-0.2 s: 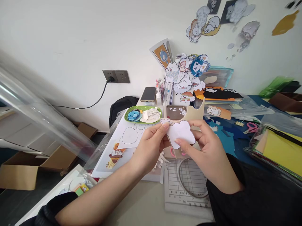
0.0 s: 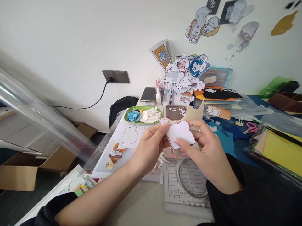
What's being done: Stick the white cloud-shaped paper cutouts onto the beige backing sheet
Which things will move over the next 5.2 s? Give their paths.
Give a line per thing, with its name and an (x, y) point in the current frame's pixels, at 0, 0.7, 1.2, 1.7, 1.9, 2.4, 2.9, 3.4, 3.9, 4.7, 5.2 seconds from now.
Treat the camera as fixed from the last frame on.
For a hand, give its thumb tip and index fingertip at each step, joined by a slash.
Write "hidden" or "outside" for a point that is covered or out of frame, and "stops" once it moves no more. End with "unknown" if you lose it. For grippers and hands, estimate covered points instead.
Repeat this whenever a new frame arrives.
left hand: (170, 123)/(183, 123) (171, 126)/(181, 129) (172, 126)/(183, 124) (172, 125)/(183, 123) (172, 125)/(182, 126) (167, 123)/(182, 121) (178, 135)/(179, 119) (169, 123)/(178, 124) (169, 123)/(176, 125) (168, 123)/(179, 123) (169, 124)/(181, 122)
right hand: (177, 140)/(182, 129) (177, 140)/(181, 128) (178, 138)/(181, 127) (177, 140)/(181, 128) (176, 140)/(181, 128) (176, 139)/(181, 127) (176, 138)/(182, 127) (179, 139)/(180, 134) (180, 142)/(179, 138) (180, 137)/(180, 130) (180, 135)/(182, 128)

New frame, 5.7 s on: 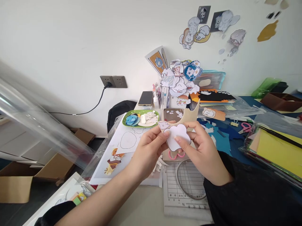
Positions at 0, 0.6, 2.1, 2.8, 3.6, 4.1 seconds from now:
white cloud-shaped paper cutout: (177, 137) (176, 136) (174, 132) (175, 132) (172, 129) (172, 125)
beige backing sheet: (189, 121) (190, 121) (187, 120) (188, 120) (188, 121) (194, 115)
left hand: (171, 131)/(177, 122) (172, 131)/(180, 123) (166, 128)/(175, 127) (167, 128)/(175, 121) (163, 125)/(165, 112) (176, 135)/(175, 122)
right hand: (177, 138)/(179, 131) (180, 132)/(181, 131) (178, 134)/(183, 147) (177, 135)/(187, 147) (193, 120)/(195, 142) (194, 119)/(198, 136)

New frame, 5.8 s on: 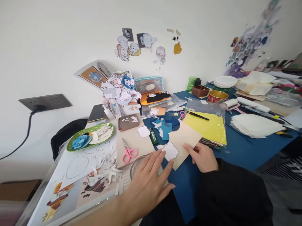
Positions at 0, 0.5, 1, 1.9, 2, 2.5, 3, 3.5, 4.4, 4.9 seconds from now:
beige backing sheet: (182, 142) (182, 139) (177, 138) (177, 135) stops
left hand: (173, 183)/(174, 162) (177, 194)/(172, 160) (175, 186)/(170, 158) (173, 183)/(168, 156) (172, 183)/(167, 156) (173, 182)/(167, 157) stops
right hand: (185, 142)/(190, 152) (177, 145)/(172, 141) (170, 146)/(169, 149) (171, 146)/(170, 148) (171, 147)/(170, 148) (170, 146)/(169, 148) (171, 147)/(169, 148) (171, 147)/(169, 148) (171, 145)/(170, 147) (173, 144)/(173, 146)

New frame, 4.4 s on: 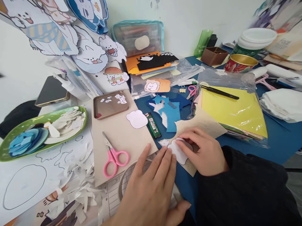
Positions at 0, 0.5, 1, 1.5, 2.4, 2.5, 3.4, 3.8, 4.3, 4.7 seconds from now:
left hand: (189, 199)/(178, 159) (189, 199)/(178, 159) (187, 195)/(179, 162) (185, 193)/(173, 158) (185, 191)/(177, 157) (185, 190)/(177, 157) (185, 193)/(179, 160) (184, 192)/(177, 159) (183, 189)/(177, 157) (185, 192)/(181, 158)
right hand: (180, 139)/(179, 141) (183, 138)/(182, 139) (185, 139)/(179, 135) (187, 140)/(180, 137) (184, 143)/(181, 147) (183, 143)/(180, 143) (184, 141)/(186, 142) (182, 142)/(186, 147) stops

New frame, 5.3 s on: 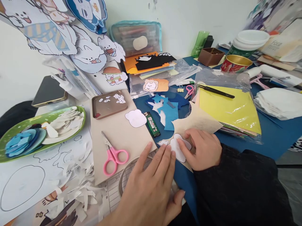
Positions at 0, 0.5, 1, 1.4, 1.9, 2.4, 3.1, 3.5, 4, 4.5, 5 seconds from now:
left hand: (184, 188)/(179, 156) (182, 185)/(175, 157) (181, 185)/(172, 157) (179, 184)/(173, 157) (183, 186)/(175, 156) (185, 189)/(178, 159) (191, 187)/(184, 157) (180, 156)/(184, 147) (184, 160)/(182, 156) (184, 163)/(184, 153) (184, 162)/(184, 153)
right hand: (180, 137)/(185, 141) (183, 137)/(186, 140) (185, 137)/(184, 139) (185, 137)/(184, 140) (184, 154)/(175, 147) (192, 168)/(177, 148) (198, 161)/(185, 142) (167, 133)/(160, 133) (139, 116)/(138, 117) (141, 116)/(145, 119) (137, 118)/(141, 121)

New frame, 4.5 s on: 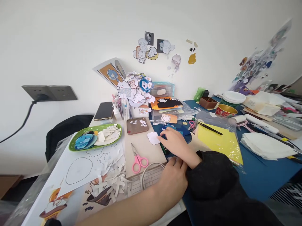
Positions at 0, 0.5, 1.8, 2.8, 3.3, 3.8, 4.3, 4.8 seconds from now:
white bear-head-like cloud paper cutout: (154, 137) (154, 139) (188, 153) stops
right hand: (160, 136)/(161, 139) (158, 137)/(160, 139) (191, 146)/(190, 149) stops

